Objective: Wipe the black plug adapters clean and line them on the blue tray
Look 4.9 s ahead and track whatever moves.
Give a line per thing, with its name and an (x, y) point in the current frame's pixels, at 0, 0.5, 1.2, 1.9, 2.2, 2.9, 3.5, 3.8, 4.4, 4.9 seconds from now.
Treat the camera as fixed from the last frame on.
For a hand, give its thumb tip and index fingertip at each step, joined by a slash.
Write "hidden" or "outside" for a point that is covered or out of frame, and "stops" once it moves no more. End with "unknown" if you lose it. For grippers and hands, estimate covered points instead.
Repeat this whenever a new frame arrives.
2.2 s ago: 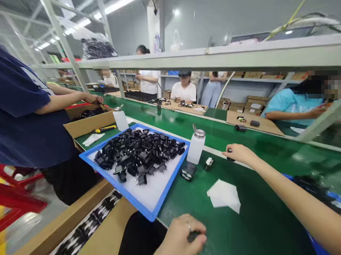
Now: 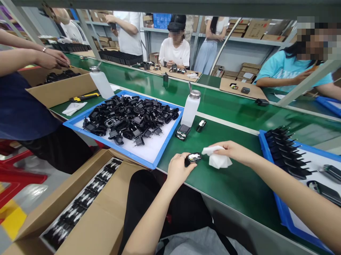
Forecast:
white wiping cloth: (217, 157) (193, 156) (212, 152) (200, 152) (195, 157) (218, 146) stops
black adapter body: (193, 159) (191, 160) (194, 160) (193, 160) (191, 162) (198, 161) (186, 161) (197, 161) (193, 160) (197, 160)
black pronged plug cap: hidden hidden hidden hidden hidden (135, 142) (185, 160) (199, 159) stops
left hand: (194, 163)/(191, 155) (194, 164)/(192, 156) (194, 164)/(191, 155) (194, 165)/(191, 156) (197, 166)/(193, 156) (143, 144)/(135, 139) (189, 163)/(190, 158) (197, 164)/(192, 155) stops
right hand: (213, 151)/(206, 151) (207, 159)/(192, 157) (219, 152)/(203, 148) (210, 151)/(198, 144) (205, 164)/(193, 160) (214, 145)/(211, 135) (195, 173)/(188, 160) (205, 158)/(198, 156) (199, 159)/(195, 156) (201, 164)/(197, 158)

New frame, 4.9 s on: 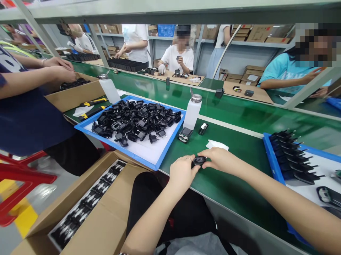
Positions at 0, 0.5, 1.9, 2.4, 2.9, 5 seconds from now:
black adapter body: (199, 162) (203, 161) (304, 187) (292, 181) stops
black adapter body: (203, 129) (203, 129) (203, 129) (203, 129) (199, 142) (201, 155)
black pronged plug cap: (199, 160) hidden (318, 188) hidden hidden hidden
left hand: (198, 165)/(196, 157) (197, 167)/(197, 164) (203, 171)/(203, 169) (200, 175)/(203, 176) (162, 154)/(164, 151) (205, 158)/(201, 152)
right hand: (202, 166)/(198, 160) (204, 164)/(205, 165) (307, 190)/(311, 178) (223, 138)/(218, 122) (200, 146)/(198, 140) (203, 165)/(198, 146)

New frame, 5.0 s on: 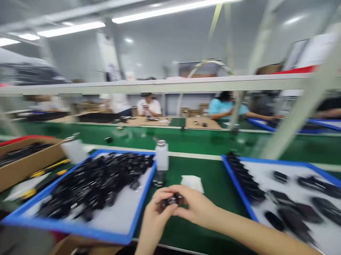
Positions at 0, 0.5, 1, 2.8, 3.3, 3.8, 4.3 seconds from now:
black adapter body: (172, 203) (170, 209) (173, 220) hidden hidden (214, 234) (198, 210)
right hand: (175, 214)/(167, 194) (174, 213)/(169, 200) (171, 236)/(159, 202) (194, 218)/(190, 202) unknown

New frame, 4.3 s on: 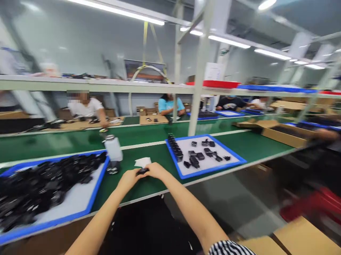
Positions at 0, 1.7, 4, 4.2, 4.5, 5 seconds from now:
black adapter body: (142, 171) hidden (182, 158) stops

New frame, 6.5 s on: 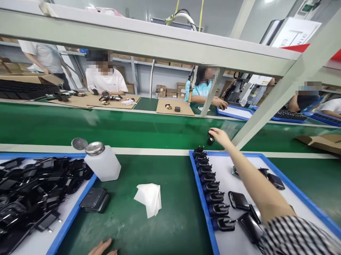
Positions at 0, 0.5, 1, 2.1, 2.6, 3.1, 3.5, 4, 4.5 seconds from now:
black adapter body: (211, 138) (214, 137) hidden outside outside outside outside outside outside
black pronged plug cap: hidden hidden hidden outside outside outside (89, 252) (54, 232) (58, 229)
right hand: (211, 130)/(210, 130) (208, 135)/(208, 134) outside outside unknown

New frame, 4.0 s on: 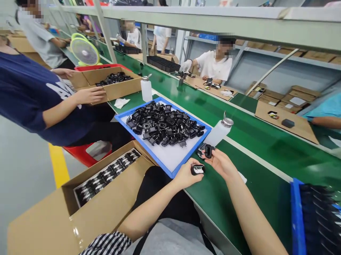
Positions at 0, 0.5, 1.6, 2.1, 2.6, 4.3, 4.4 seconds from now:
black adapter body: (198, 169) (195, 177) (196, 174) (201, 171) (204, 186) hidden hidden
black pronged plug cap: (208, 151) (205, 151) (198, 172) (202, 170) (207, 184) hidden hidden
left hand: (202, 175)/(201, 165) (199, 186)/(195, 167) (196, 177)/(194, 168) (196, 180)/(196, 174) (204, 191)/(201, 185) (212, 217)/(214, 217) (206, 211)/(209, 214)
right hand: (211, 150)/(208, 149) (203, 155)/(201, 153) (200, 173)/(197, 173) (200, 174)/(195, 175) unknown

